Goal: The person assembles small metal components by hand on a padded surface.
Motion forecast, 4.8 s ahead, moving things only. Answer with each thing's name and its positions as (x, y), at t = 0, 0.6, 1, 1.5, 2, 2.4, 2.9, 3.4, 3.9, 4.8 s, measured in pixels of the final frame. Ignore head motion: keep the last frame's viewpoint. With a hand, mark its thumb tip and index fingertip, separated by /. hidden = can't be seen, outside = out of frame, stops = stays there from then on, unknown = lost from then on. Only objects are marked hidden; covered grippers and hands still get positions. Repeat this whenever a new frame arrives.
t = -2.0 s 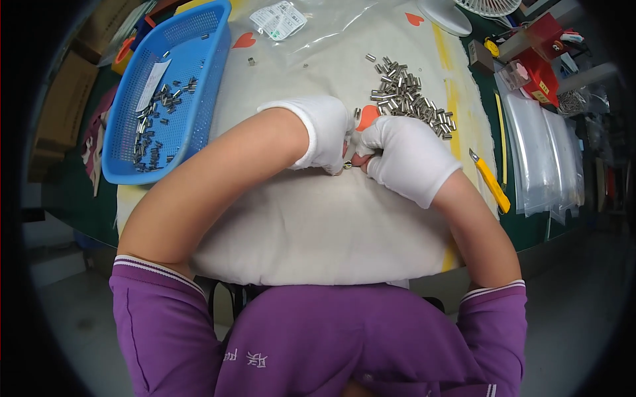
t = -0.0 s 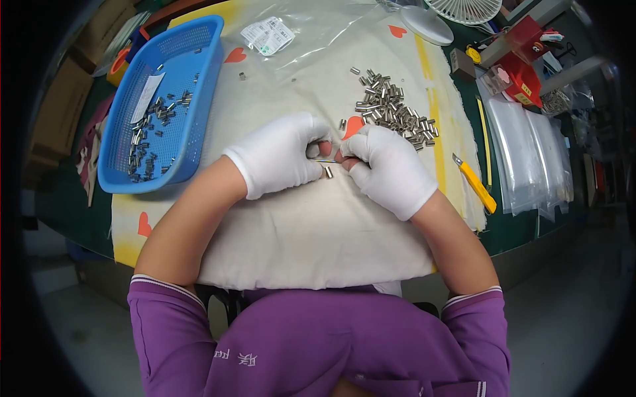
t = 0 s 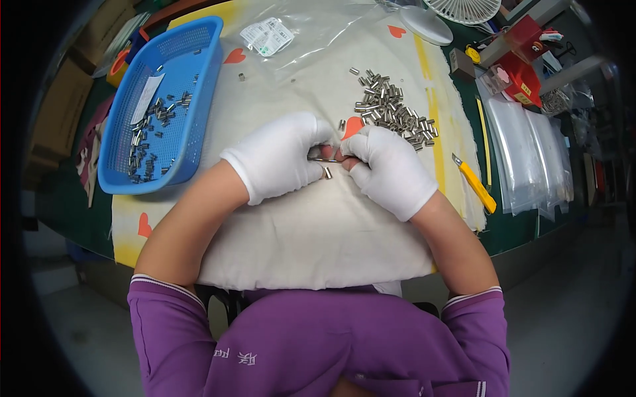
thin metal rod: (333, 161) (354, 123) (362, 113) (375, 111) (333, 167) (332, 170) (332, 171) (329, 166) (335, 159) (332, 160)
small metal sleeve: (327, 173) (194, 52) hidden hidden hidden hidden hidden hidden hidden hidden
small metal sleeve: (342, 124) (342, 124) (342, 124) (335, 146) (329, 168) (322, 171) (323, 171) (324, 166) (328, 160) (324, 160)
left hand: (317, 166)/(325, 156) (183, 71)/(180, 58) (312, 126)/(316, 121) (319, 123)/(321, 118) (318, 172)/(320, 164) (308, 170)/(307, 164) (313, 172)/(312, 163) (311, 175)/(303, 162) (313, 162)/(309, 156) (311, 153)/(312, 148)
right hand: (355, 162)/(348, 159) (372, 136)/(369, 123) (373, 122)/(376, 114) (378, 116)/(382, 109) (346, 165)/(345, 162) (344, 171)/(340, 166) (341, 171)/(340, 165) (341, 171)/(338, 158) (343, 165)/(343, 157) (341, 159)/(334, 154)

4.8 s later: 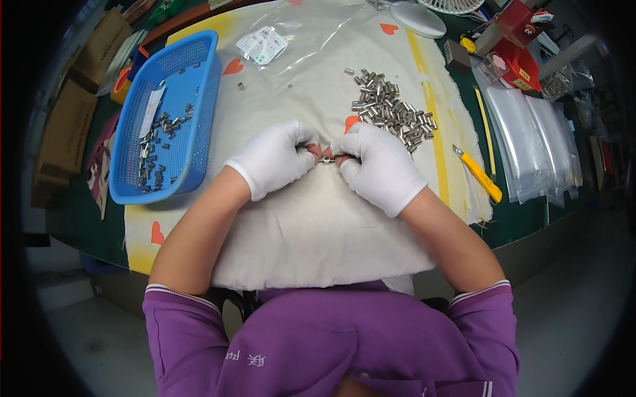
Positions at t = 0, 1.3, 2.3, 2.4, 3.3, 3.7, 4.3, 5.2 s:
thin metal rod: (334, 159) (339, 125) (377, 72) (374, 74) (321, 144) (322, 138) (320, 133) (327, 144)
thin metal rod: (318, 160) hidden hidden hidden (300, 144) (300, 137) (296, 125) (304, 140)
small metal sleeve: hidden hidden hidden hidden (309, 149) (316, 140) (310, 131) (318, 143)
left hand: (313, 154)/(314, 149) (255, 98)/(252, 90) (342, 105)/(341, 100) (341, 104)/(340, 99) (309, 154)/(305, 142) (310, 142)/(305, 130) (302, 136)/(299, 113) (315, 147)/(315, 127)
right hand: (343, 158)/(336, 153) (362, 127)/(359, 118) (388, 82)/(389, 75) (386, 84)/(388, 78) (334, 149)/(336, 138) (336, 142)/(338, 133) (329, 143)/(329, 133) (340, 148)/(336, 141)

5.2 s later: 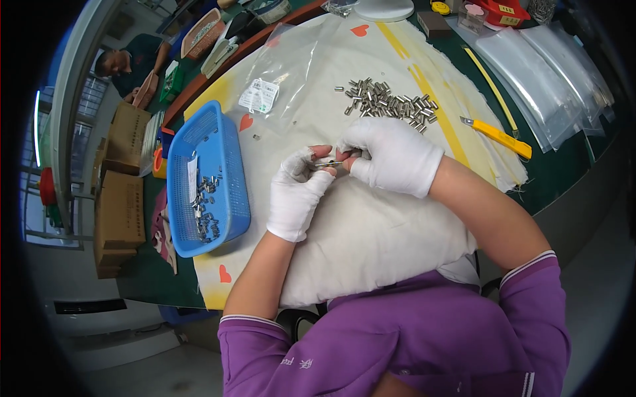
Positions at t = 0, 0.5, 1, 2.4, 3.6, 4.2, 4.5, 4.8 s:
thin metal rod: (338, 163) (344, 168) (345, 177) (346, 173) (347, 173) (347, 175) (345, 173) (342, 141)
thin metal rod: (321, 165) (329, 175) (329, 180) (328, 175) (331, 178) (335, 176) (333, 174) hidden
small metal sleeve: (332, 164) (338, 172) (337, 179) (338, 175) (340, 176) (340, 174) (340, 183) (340, 183)
left hand: (332, 167)/(327, 150) (337, 176)/(332, 169) (327, 185)/(325, 180) (329, 180)/(324, 179) (328, 182)/(326, 179) (329, 178)/(328, 175) (332, 177)/(329, 172) (333, 195)/(332, 178)
right hand: (349, 162)/(346, 157) (353, 168)/(352, 164) (357, 172)/(352, 171) (356, 169)/(356, 166) (363, 170)/(355, 167) (360, 169)/(353, 169) (358, 168)/(352, 167) (365, 148)/(356, 139)

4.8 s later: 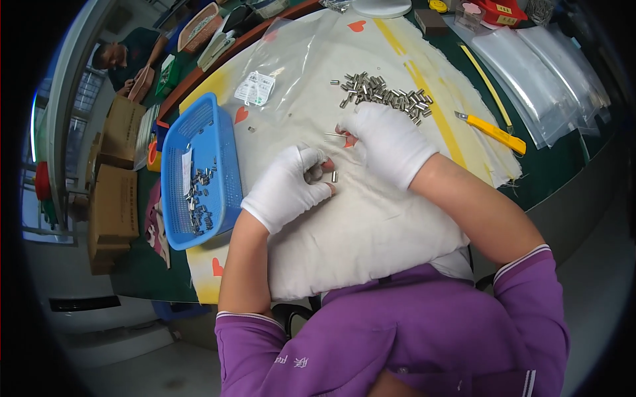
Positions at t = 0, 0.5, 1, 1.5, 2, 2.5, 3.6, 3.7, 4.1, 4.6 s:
thin metal rod: (336, 135) (345, 109) (350, 77) (335, 104) (336, 175) (338, 176) (342, 177) (338, 177) (340, 170) (339, 171)
small metal sleeve: (334, 177) (220, 150) hidden hidden hidden hidden hidden hidden hidden hidden
left hand: (327, 188)/(326, 171) (219, 156)/(215, 150) (327, 110)/(325, 103) (321, 140)/(316, 137) (325, 183)/(321, 175) (315, 178)/(316, 173) (323, 184)/(318, 179) (321, 180)/(319, 175) stops
right hand: (359, 142)/(350, 133) (359, 111)/(357, 106) (362, 87)/(363, 80) (351, 107)/(351, 100) (348, 174)/(345, 165) (349, 174)/(346, 169) (357, 170)/(353, 168) (348, 171)/(347, 169) stops

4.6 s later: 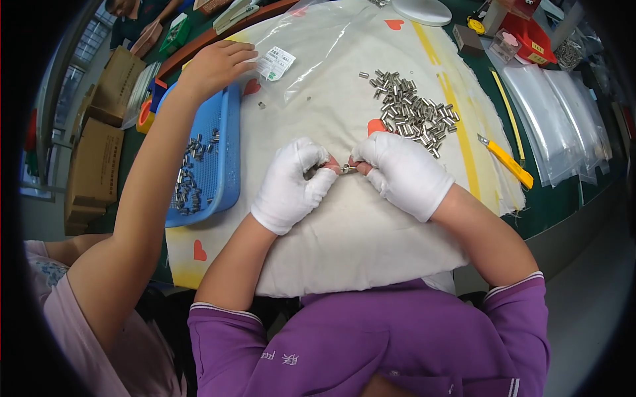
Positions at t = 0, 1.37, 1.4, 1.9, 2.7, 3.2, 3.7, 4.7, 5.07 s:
thin metal rod: (354, 168) hidden hidden (337, 130) (326, 82) (353, 77) (369, 90) (363, 154) (366, 179)
thin metal rod: (339, 171) hidden hidden hidden hidden hidden hidden (344, 182) (348, 183)
small metal sleeve: (347, 170) (330, 173) (331, 173) hidden hidden hidden hidden hidden hidden
left hand: (331, 171)/(327, 170) (336, 182)/(328, 174) (335, 181)/(327, 173) (201, 120)/(199, 112) (237, 102)/(236, 89) (360, 127)/(364, 114) (349, 148)/(347, 141) (356, 188)/(351, 179) (355, 187)/(347, 178)
right hand: (368, 170)/(363, 163) (349, 171)/(350, 170) (348, 171)/(349, 171) (350, 135)/(349, 135) (338, 95)/(342, 94) (364, 84)/(366, 84) (380, 99)/(382, 96) (384, 156)/(381, 148) (381, 178)/(382, 171)

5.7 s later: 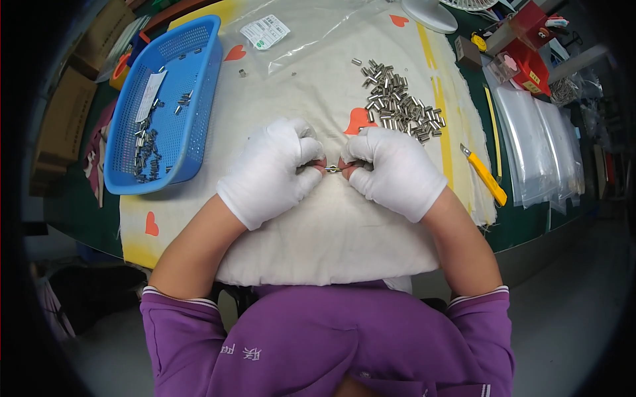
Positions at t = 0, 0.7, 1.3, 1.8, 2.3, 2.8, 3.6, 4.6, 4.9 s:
thin metal rod: (344, 168) (341, 171) (345, 161) (350, 166) (348, 164) (345, 157) (342, 135) (335, 125) (332, 151)
thin metal rod: (320, 168) (329, 171) (329, 162) (334, 167) (334, 165) (326, 157) hidden hidden (313, 153)
small metal sleeve: hidden hidden hidden hidden hidden hidden (302, 170) (319, 156) (324, 152)
left hand: (313, 168)/(314, 163) (316, 174)/(320, 156) (321, 159)/(317, 151) (321, 163)/(319, 158) (323, 158)/(325, 152) (321, 160)/(325, 152) (196, 77)/(199, 68) (309, 155)/(309, 149) (308, 156)/(310, 150)
right hand: (353, 169)/(353, 164) (352, 173)/(351, 162) (353, 164)/(354, 157) (359, 168)/(357, 162) (356, 164)/(354, 155) (351, 160)/(355, 155) (359, 138)/(359, 131) (354, 130)/(353, 123) (343, 154)/(344, 146)

